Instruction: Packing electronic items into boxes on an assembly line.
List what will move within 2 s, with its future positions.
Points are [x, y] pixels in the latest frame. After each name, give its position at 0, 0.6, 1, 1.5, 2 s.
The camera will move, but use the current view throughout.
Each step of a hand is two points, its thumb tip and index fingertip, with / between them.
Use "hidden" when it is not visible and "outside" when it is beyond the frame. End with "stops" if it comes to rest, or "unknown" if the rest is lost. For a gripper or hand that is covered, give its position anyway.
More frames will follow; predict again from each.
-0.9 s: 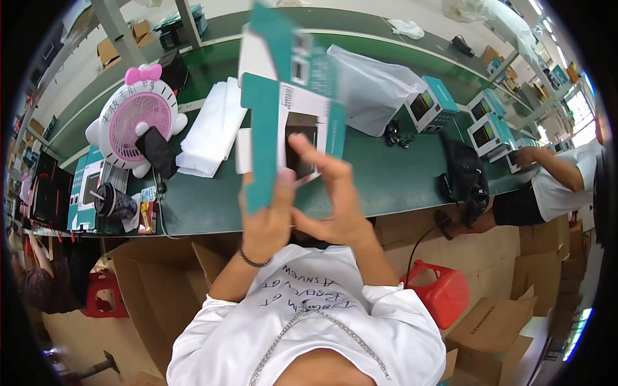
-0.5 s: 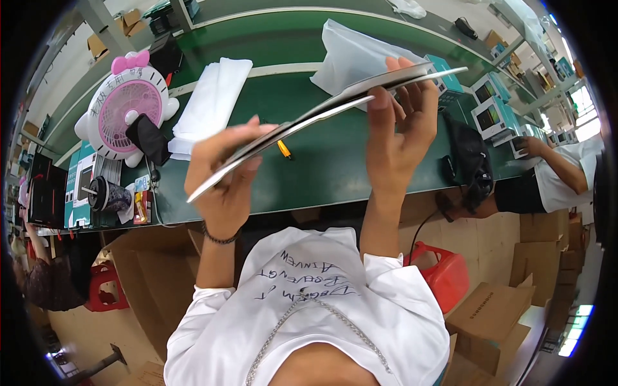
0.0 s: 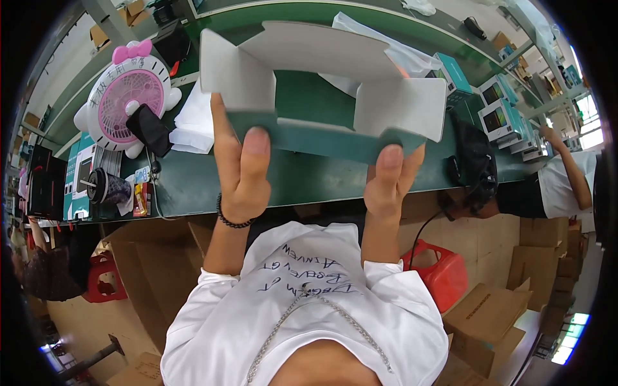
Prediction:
teal and white product box: [323, 96] [337, 114] [326, 116] stops
left hand: [246, 132]/[217, 75] [287, 122]/[260, 62] [275, 111]/[250, 66] [312, 141]/[289, 101] [313, 158]/[273, 95]
right hand: [383, 153]/[401, 77] [383, 121]/[413, 77] [383, 144]/[414, 87] [344, 145]/[373, 120] [404, 92]/[445, 74]

